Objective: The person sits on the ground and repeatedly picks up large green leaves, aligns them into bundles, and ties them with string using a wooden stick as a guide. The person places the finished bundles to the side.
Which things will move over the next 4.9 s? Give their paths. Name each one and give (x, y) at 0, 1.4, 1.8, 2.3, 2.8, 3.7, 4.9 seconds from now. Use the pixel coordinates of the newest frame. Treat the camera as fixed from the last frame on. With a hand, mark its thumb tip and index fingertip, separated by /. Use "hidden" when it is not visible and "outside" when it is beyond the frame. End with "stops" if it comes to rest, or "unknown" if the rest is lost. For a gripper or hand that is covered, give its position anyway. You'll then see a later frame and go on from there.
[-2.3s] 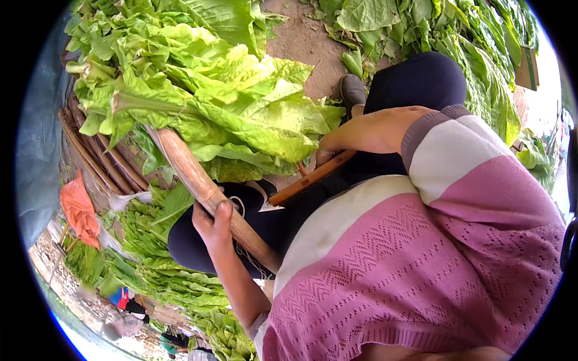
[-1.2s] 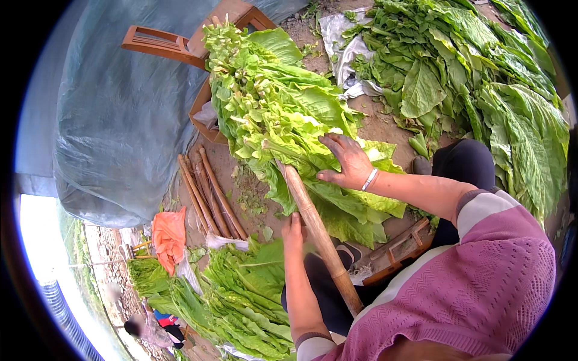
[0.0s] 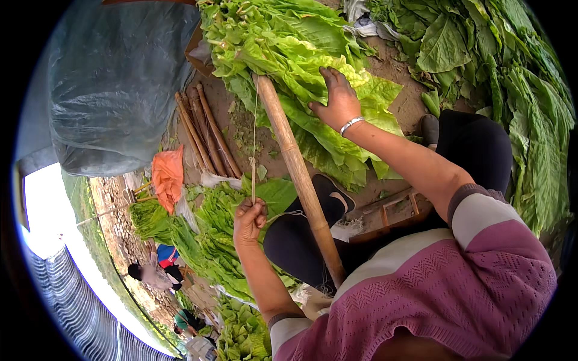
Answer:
wooden pole: (298, 171) (336, 185) (315, 207) (313, 198) (309, 199) (305, 182) (305, 182)
thin string: (254, 176) (302, 233) (299, 251) (332, 214) (294, 219) (284, 174) (282, 181)
left hand: (258, 205)/(260, 201) (296, 313)/(295, 311) (292, 340)/(293, 333) (335, 352)/(336, 352) (246, 247)/(253, 243) (280, 182)/(278, 179) (277, 193)/(275, 190)
right hand: (309, 103)/(326, 68) (308, 151)/(311, 150) (283, 184)/(289, 178) (288, 181)/(294, 176) (288, 200)/(302, 192) (285, 170)/(289, 168) (286, 161)/(289, 162)

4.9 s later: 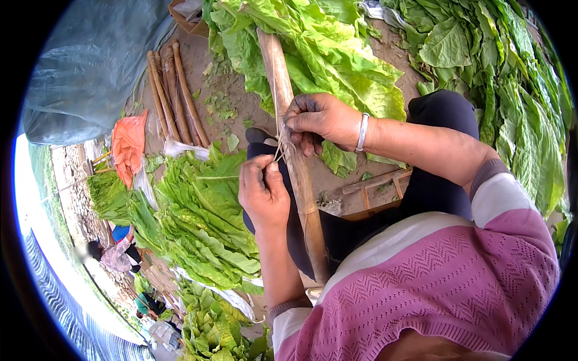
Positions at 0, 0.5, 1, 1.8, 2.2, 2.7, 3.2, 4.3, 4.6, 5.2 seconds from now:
thin string: (279, 149) (272, 131) (282, 111) (281, 114) (280, 122) (280, 125) (274, 135) (287, 120) (279, 126) (291, 134)
left hand: (271, 164)/(269, 160) (260, 153)/(254, 141) (278, 124)/(272, 119) (266, 122)/(263, 121) (246, 119)/(243, 112) (276, 132)/(274, 131) (267, 142)/(267, 140) (281, 130)/(279, 129) (264, 142)/(261, 140) (291, 141)/(286, 128)
right hand: (289, 123)/(292, 126) (290, 109)/(292, 115) (295, 99)/(295, 106) (290, 125)/(292, 126) (292, 126)/(292, 127) (293, 130)/(294, 129) (291, 131)/(292, 127) (295, 115)/(300, 115) (302, 111)/(307, 111) (299, 135)/(302, 130)

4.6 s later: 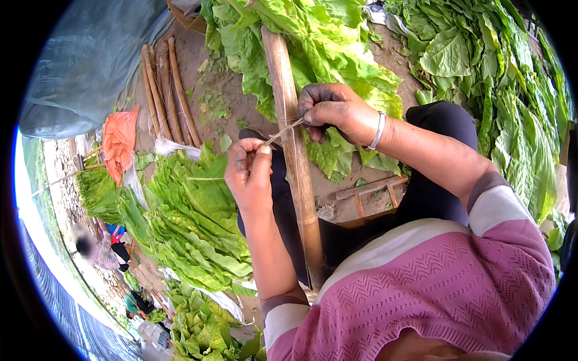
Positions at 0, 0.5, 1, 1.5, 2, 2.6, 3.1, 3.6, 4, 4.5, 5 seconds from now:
wooden pole: (296, 158) (296, 158) (296, 158) (296, 158) (312, 153) (375, 153) (339, 170) (337, 171) (336, 165) (321, 165) (334, 176)
thin string: (282, 133) (294, 142) (297, 232) (257, 175) (259, 191) hidden hidden hidden hidden hidden (299, 149)
bunch of green leaves: hidden hidden hidden hidden (517, 185) (520, 176) (508, 215) (505, 198) (506, 206) (496, 199) (511, 188)
left hand: (264, 149)/(261, 146) (293, 149)/(288, 135) (294, 262)/(295, 257) (257, 284)/(247, 285) (256, 106)/(263, 111) (312, 147)/(313, 150) (284, 132)/(292, 136) (287, 137)/(293, 141) (291, 134)/(296, 139) (285, 142)/(293, 146) (299, 137)/(311, 140)
right hand: (307, 118)/(312, 119) (302, 143)/(306, 138) (324, 116)/(322, 113) (351, 143)/(343, 124) (479, 146)/(479, 141) (508, 175)/(510, 166) (480, 217)/(485, 213) (496, 163)/(499, 158) (502, 161)/(502, 160) (501, 160)/(502, 157) (513, 116)/(509, 105)

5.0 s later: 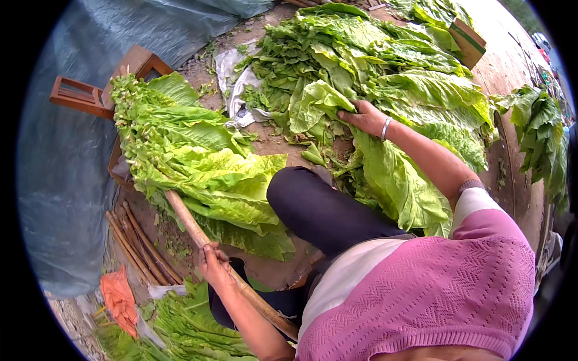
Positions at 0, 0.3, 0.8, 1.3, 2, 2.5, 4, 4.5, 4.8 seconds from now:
thin string: (210, 253) (227, 319) (205, 259) (160, 257) (201, 227) (234, 235) (241, 219) (224, 226) (219, 228)
bunch of green leaves: (384, 162) (281, 154) (280, 176) (242, 225) (246, 222) (246, 222) hidden hidden hidden
bunch of green leaves: hidden hidden hidden hidden (421, 146) (423, 168) (423, 170) (338, 193) (333, 215)
left hand: (205, 246)/(214, 245) (203, 223)/(196, 214) (202, 263)/(206, 261) (146, 211)/(148, 206) (201, 231)/(196, 226) (246, 244)/(250, 240) (261, 224)/(263, 217) (262, 227)/(241, 220) (262, 236)/(240, 225)
right hand: (336, 117)/(338, 108) (240, 217)/(222, 193) (253, 213)/(249, 204) (201, 223)/(200, 216) (259, 134)/(252, 134) (383, 156)/(383, 152) (394, 161)/(391, 143) (311, 231)/(289, 203) (317, 220)/(297, 203)

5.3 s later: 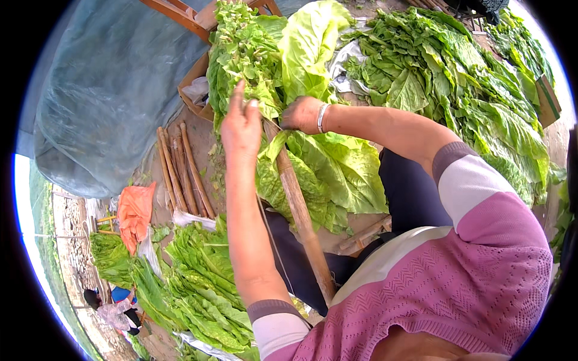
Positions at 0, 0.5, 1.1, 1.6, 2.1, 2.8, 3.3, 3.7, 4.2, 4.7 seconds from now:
thin string: (269, 230) (260, 219) (236, 182) (316, 207) (336, 186) (332, 185) (334, 183) (327, 190) (340, 170) (301, 190)
bunch of green leaves: (307, 63) (318, 134) (323, 152) stops
bunch of green leaves: hidden hidden (499, 170) (507, 172) (515, 193) (507, 181) (516, 170) (515, 177) (509, 141) (399, 182)
left hand: (253, 105)/(242, 85) (250, 170)/(253, 170) (231, 191)/(233, 181) (322, 221)/(325, 215) (345, 200)/(347, 195) (346, 202)/(351, 197) (348, 197)/(353, 192) (341, 203)/(346, 200) (380, 196)/(356, 172) (327, 223)/(312, 206)
right hand: (295, 129)/(287, 128) (286, 140)/(300, 121) (339, 99)/(336, 97) (465, 161)/(468, 155) (468, 168)/(467, 167) (473, 176)/(477, 169) (486, 151)/(489, 142) (491, 157)/(497, 146) (454, 126)/(455, 107) (377, 199)/(358, 192)

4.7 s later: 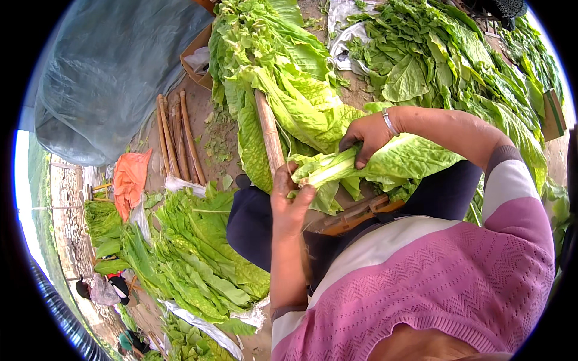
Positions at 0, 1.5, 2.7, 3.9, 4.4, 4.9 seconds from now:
thin string: (284, 149) (283, 159) (317, 151) (282, 88) (244, 201) hidden
bunch of green leaves: (384, 153) (301, 165) (301, 165) hidden hidden hidden
bunch of green leaves: hidden (464, 172) (476, 185) (343, 34) (304, 103) (312, 119)
left hand: (306, 184)/(295, 167) (279, 171)/(287, 164) (324, 159)/(328, 159) (264, 74)/(250, 46) (223, 130)/(220, 133) (262, 121)/(269, 117)
right hand: (362, 169)/(344, 161) (448, 109)/(448, 108) (437, 165)/(442, 161) (300, 96)/(293, 95) (292, 111)/(301, 99) (273, 119)/(286, 121)

